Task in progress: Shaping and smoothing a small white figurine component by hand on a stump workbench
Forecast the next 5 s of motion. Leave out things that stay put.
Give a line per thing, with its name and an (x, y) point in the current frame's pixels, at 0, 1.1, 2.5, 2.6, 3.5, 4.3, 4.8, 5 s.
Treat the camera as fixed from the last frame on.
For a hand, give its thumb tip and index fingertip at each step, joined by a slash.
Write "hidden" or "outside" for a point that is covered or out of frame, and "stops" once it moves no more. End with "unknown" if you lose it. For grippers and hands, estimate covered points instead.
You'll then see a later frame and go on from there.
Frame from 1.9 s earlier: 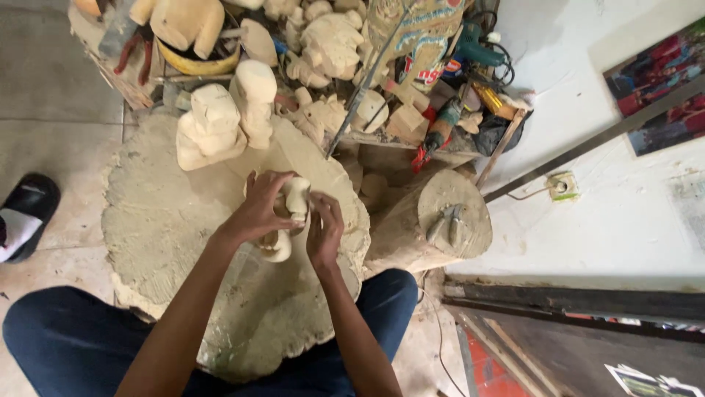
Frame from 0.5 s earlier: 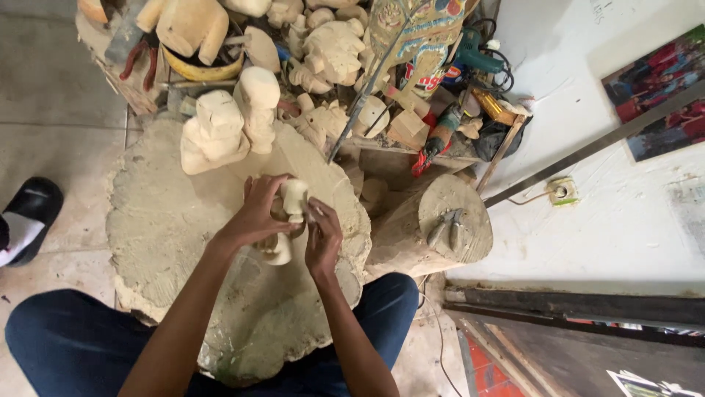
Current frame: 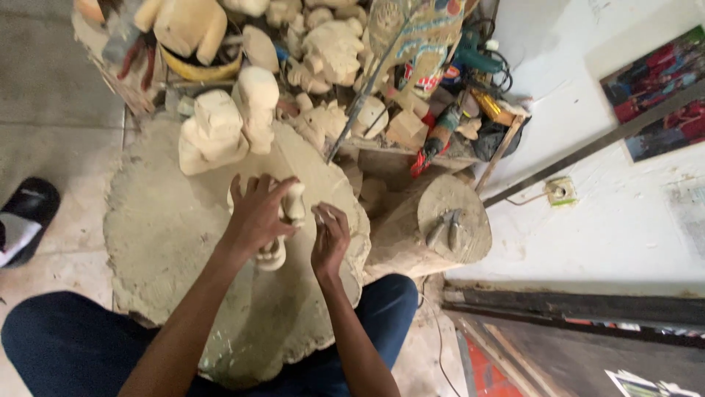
small folded piece of sandpaper: (317, 214) (300, 217) (308, 214) (308, 211) (310, 207) (310, 209) stops
left hand: (295, 229)/(294, 178) (295, 227)/(291, 185) (292, 226)/(284, 180) (290, 228)/(275, 184) (286, 228)/(288, 186) stops
right hand: (318, 216)/(312, 207) (308, 216)/(298, 211) (315, 215)/(306, 208) stops

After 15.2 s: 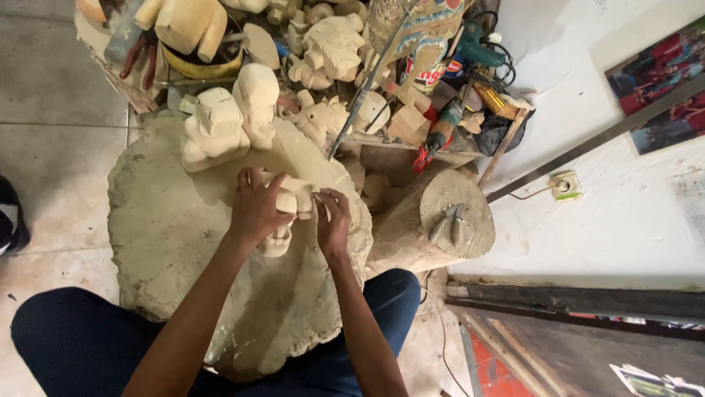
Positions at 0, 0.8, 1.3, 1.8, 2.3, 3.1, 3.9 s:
left hand: (290, 217)/(282, 176) (290, 215)/(281, 176) (289, 225)/(288, 181) (299, 229)/(300, 185) (300, 225)/(291, 175) stops
right hand: (319, 200)/(315, 195) (314, 204)/(310, 199) (321, 200)/(316, 196) (320, 208)/(315, 203) (308, 197)/(301, 190) stops

